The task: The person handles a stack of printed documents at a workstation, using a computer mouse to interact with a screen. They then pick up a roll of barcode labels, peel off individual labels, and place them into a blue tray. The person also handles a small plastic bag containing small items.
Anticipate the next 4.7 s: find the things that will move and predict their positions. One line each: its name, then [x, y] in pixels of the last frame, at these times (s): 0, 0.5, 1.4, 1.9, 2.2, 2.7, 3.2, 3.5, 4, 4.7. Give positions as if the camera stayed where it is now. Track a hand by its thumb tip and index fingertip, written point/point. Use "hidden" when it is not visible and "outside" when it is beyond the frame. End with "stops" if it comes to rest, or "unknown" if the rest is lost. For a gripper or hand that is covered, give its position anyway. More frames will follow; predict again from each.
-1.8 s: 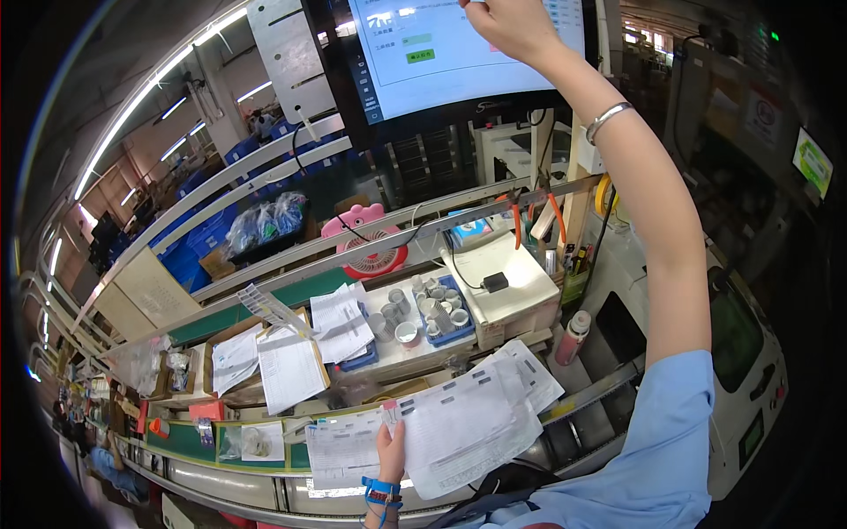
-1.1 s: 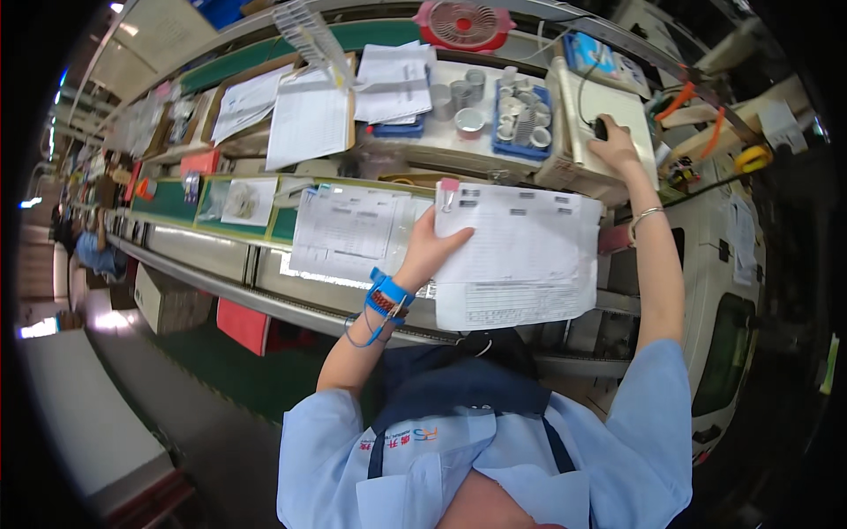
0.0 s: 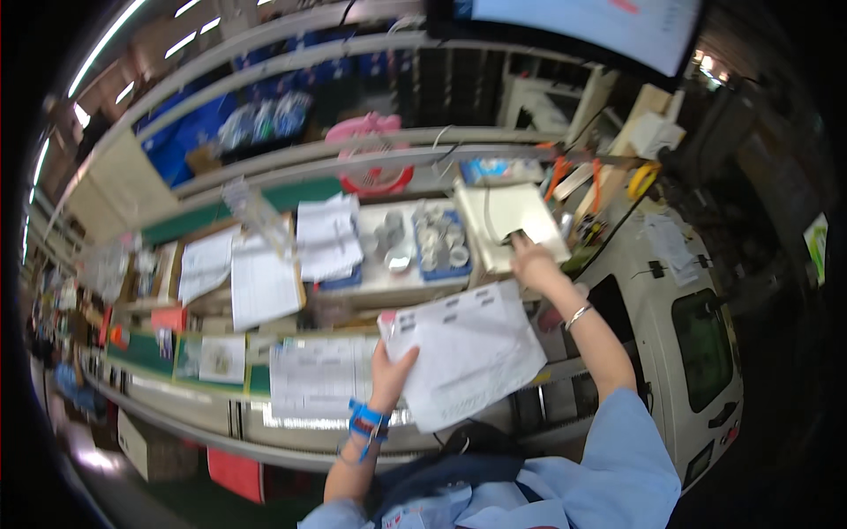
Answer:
black corded barcode scanner: [515, 238] [544, 241] [521, 240] [472, 283] [500, 294] [491, 272] [521, 233] stops
documents with pink clip: [463, 354] [475, 375] [442, 358] [446, 351] [442, 349] [441, 350] [474, 363] [536, 347] stops
documents with blue clip: [320, 377] [320, 377] [320, 377] [320, 377] [320, 377] [320, 377] [320, 377] [319, 381] [331, 369] [313, 350]
left hand: [417, 350]/[405, 334] [410, 359]/[406, 344] [394, 350]/[385, 337] [399, 344]/[391, 330] [396, 344]/[386, 330] [392, 346]/[384, 333] [437, 357]/[422, 344] [329, 347]/[308, 343] [281, 362]/[274, 354] [258, 382]/[250, 365]
right hand: [517, 258]/[517, 238] [631, 84]/[626, 68] [514, 250]/[513, 232] [474, 299]/[463, 281] [499, 303]/[489, 287] [495, 286]/[485, 271] [541, 254]/[540, 230] [570, 268]/[571, 244] [661, 178]/[659, 162] [717, 11]/[714, 3]

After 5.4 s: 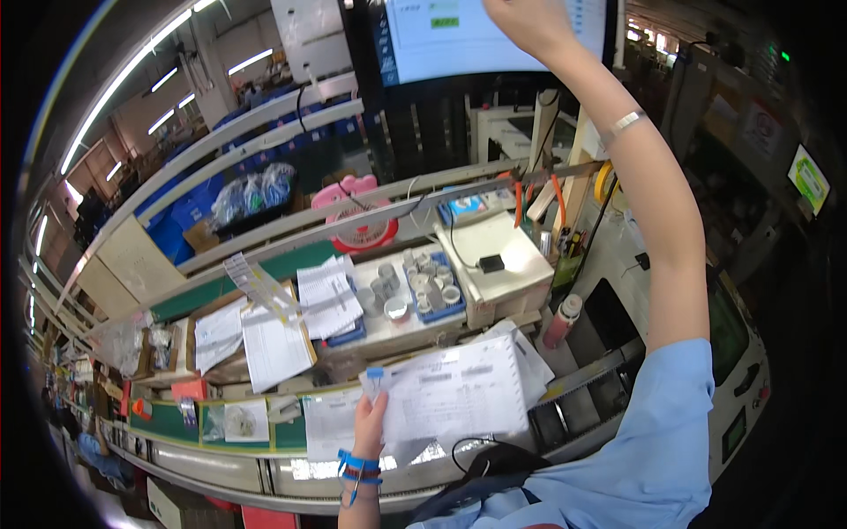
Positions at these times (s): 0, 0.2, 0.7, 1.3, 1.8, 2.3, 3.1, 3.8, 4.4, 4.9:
black corded barcode scanner: [491, 263] [491, 263] [482, 269] [474, 277] [484, 275] [472, 247] [469, 317] [481, 306] [483, 268] [483, 268]
documents with blue clip: [450, 394] [458, 390] [471, 376] [483, 376] [471, 394] [466, 391] [458, 384] [457, 387] [476, 386] [476, 386]
documents with teal clip: [331, 426] [331, 426] [331, 426] [331, 426] [331, 426] [331, 426] [331, 426] [331, 426] [357, 425] [355, 424]
left hand: [383, 395]/[385, 387] [401, 393]/[404, 386] [431, 375]/[433, 367] [433, 374]/[433, 365] [428, 384]/[431, 378] [414, 385]/[419, 379] [403, 378]/[407, 371] [399, 381]/[404, 376] [330, 408]/[314, 410] [313, 420]/[302, 414]
right hand: outside [484, 205]/[477, 205] [478, 282]/[474, 262] [482, 288]/[472, 272] [523, 93]/[517, 79] [468, 267]/[466, 249] [477, 329]/[466, 316] [487, 315]/[476, 302] [542, 278]/[535, 259] [569, 199]/[562, 186]

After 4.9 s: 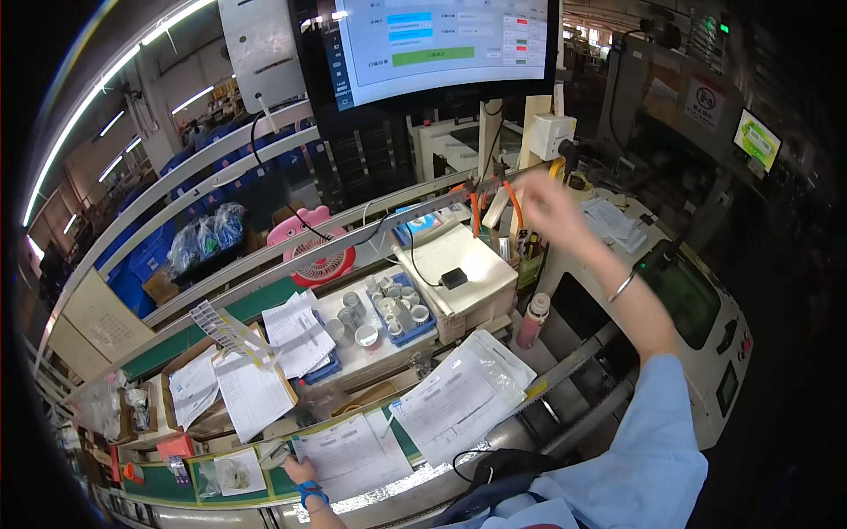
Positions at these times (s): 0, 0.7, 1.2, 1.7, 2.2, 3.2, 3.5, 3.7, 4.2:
documents with teal clip: [349, 456] [279, 447] [360, 439] [445, 419] [469, 394] [473, 386] [469, 392] [467, 396] [457, 400]
left hand: [307, 460]/[294, 455] [243, 499]/[234, 490] [307, 471]/[301, 464] [379, 435]/[376, 426] [419, 404]/[417, 396] [418, 399]/[415, 392] [414, 405]/[411, 397] [412, 410]/[409, 402] [405, 413]/[403, 406]
right hand: [527, 201]/[519, 189] outside outside [434, 167]/[431, 170] [454, 299]/[447, 279] [463, 288]/[451, 280] [488, 113]/[481, 95] [479, 98]/[471, 61] [440, 298]/[435, 282]

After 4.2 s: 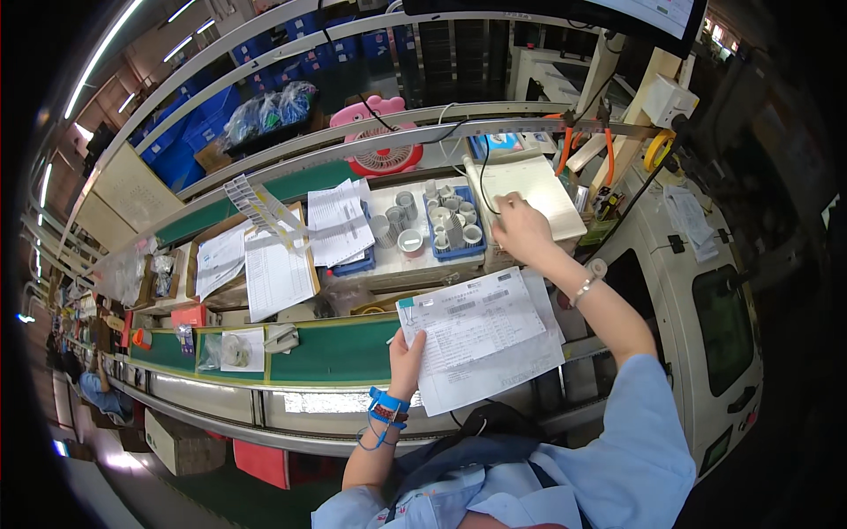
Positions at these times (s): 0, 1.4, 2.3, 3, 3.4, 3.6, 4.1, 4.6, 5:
black corded barcode scanner: [504, 212] [511, 245] [512, 200] stops
documents with pink clip: hidden hidden hidden hidden [385, 403] [341, 428] [307, 467] [309, 460] [341, 433]
documents with teal clip: [479, 337] [472, 327] [494, 332] [510, 326] [370, 374] [316, 411] [273, 455] [278, 440] [315, 409]
documents with yellow clip: hidden hidden hidden hidden [475, 329] [436, 344] [423, 344] [423, 344] [465, 335]
white pen: [396, 335] [396, 335] [396, 335] [396, 335] [396, 335] [396, 335] [362, 331] [329, 371] [511, 345]
left hand: [423, 334]/[424, 325] [411, 327]/[412, 319] [447, 339]/[434, 332] [471, 336]/[464, 325] [324, 401]/[321, 391] [282, 441]/[279, 432] [246, 480]/[243, 472] [245, 464]/[242, 456] [267, 417]/[266, 408]
right hand: [500, 224]/[499, 205] [518, 257]/[506, 243] [562, 319]/[559, 304] [558, 330]/[570, 313] [502, 319]/[515, 304] [488, 315]/[497, 293] [386, 330]/[383, 326] [345, 373]/[344, 367] [504, 344]/[515, 345]

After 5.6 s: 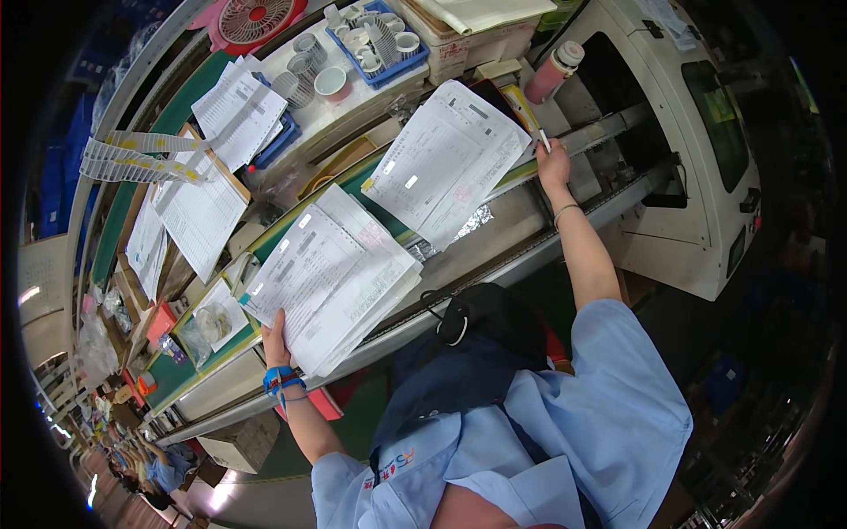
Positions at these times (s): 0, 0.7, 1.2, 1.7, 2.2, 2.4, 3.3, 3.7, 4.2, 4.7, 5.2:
documents with pink clip: [364, 291] hidden hidden [267, 283] [267, 283] [267, 283] [267, 283] [267, 283] hidden hidden hidden
documents with blue clip: hidden hidden hidden hidden [311, 250] [311, 250] [338, 267] [341, 265] [340, 264] [295, 281] [295, 281]
documents with teal clip: [328, 275] [341, 261] [344, 258] [335, 268] [352, 297] [352, 290] [365, 287] [361, 295] hidden hidden hidden
documents with yellow clip: [447, 159] [437, 165] [430, 169] [430, 169] [430, 169] [430, 169] [430, 169] [430, 169] [440, 161] [350, 254] [337, 273]
white pen: [545, 142] [523, 151] [349, 207] [380, 193] [368, 189] [358, 225] [351, 203] [367, 186] [444, 210] [366, 291] [376, 224]
left hand: [281, 311]/[275, 301] [292, 283]/[271, 274] [293, 273]/[272, 270] [287, 275]/[280, 271] [300, 306]/[298, 304] [302, 300]/[296, 297] [326, 296]/[322, 293] [318, 299]/[308, 292] [285, 274]/[267, 263] [329, 265]/[329, 250] [311, 280]/[300, 271]
right hand: [540, 142]/[546, 146] [512, 141]/[500, 145] [336, 216]/[336, 218] [359, 199]/[356, 201] [348, 199]/[345, 203] [343, 231]/[344, 233] [336, 214]/[337, 218] [352, 197]/[351, 196] [443, 223]/[424, 199] [364, 297]/[342, 285] [359, 231]/[359, 233]

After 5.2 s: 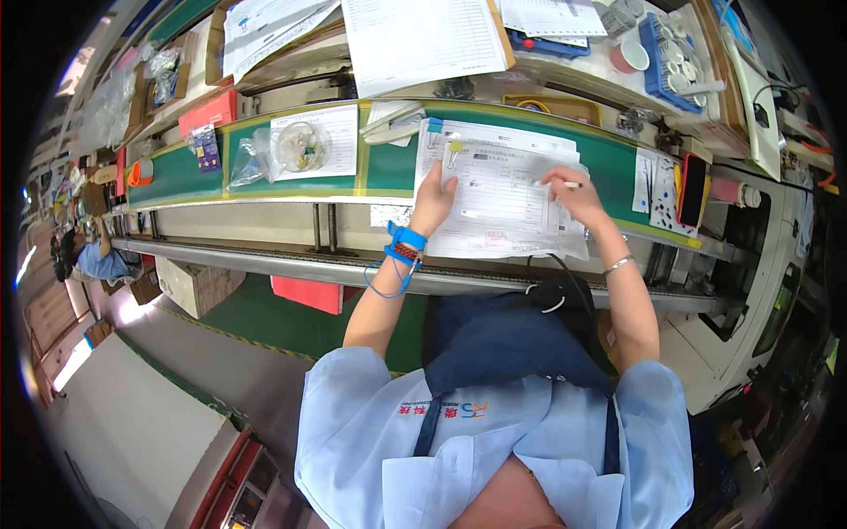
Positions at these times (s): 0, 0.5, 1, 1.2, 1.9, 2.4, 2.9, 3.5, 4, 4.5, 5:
documents with blue clip: [496, 135] [479, 143] [452, 157] hidden hidden hidden hidden hidden hidden hidden hidden
documents with yellow clip: [507, 198] [499, 191] [433, 189] [408, 155] [226, 37] [231, 61] [231, 61] [231, 61] hidden hidden hidden
white pen: [561, 184] [564, 152] [543, 116] [498, 113] [559, 139] [560, 168] [569, 178] [568, 185] [557, 189] stops
small clear plastic bag: [249, 160] [249, 160] [249, 160] [249, 160] [249, 160] [249, 160] [220, 164] [177, 161] [211, 164] stops
small clear plastic bag: [281, 148] [281, 148] [281, 148] [281, 148] [281, 148] [281, 148] [281, 148] [281, 148] [288, 148] [246, 156] [263, 157]
left hand: [455, 181]/[446, 164] [453, 169]/[452, 161] [387, 221]/[377, 176] [385, 188]/[374, 168] [241, 53]/[228, 70] [237, 196]/[220, 199] [235, 175]/[232, 181] [199, 160]/[199, 164] [279, 162]/[275, 160] [241, 171]/[247, 167] [253, 170]/[258, 165]
right hand: [551, 179]/[546, 179] [541, 170]/[545, 135] [528, 140]/[515, 124] [454, 114]/[456, 99] [541, 134]/[533, 132] [545, 167]/[538, 164] [555, 179]/[548, 174] [555, 186]/[548, 181] [544, 192]/[537, 186] stops

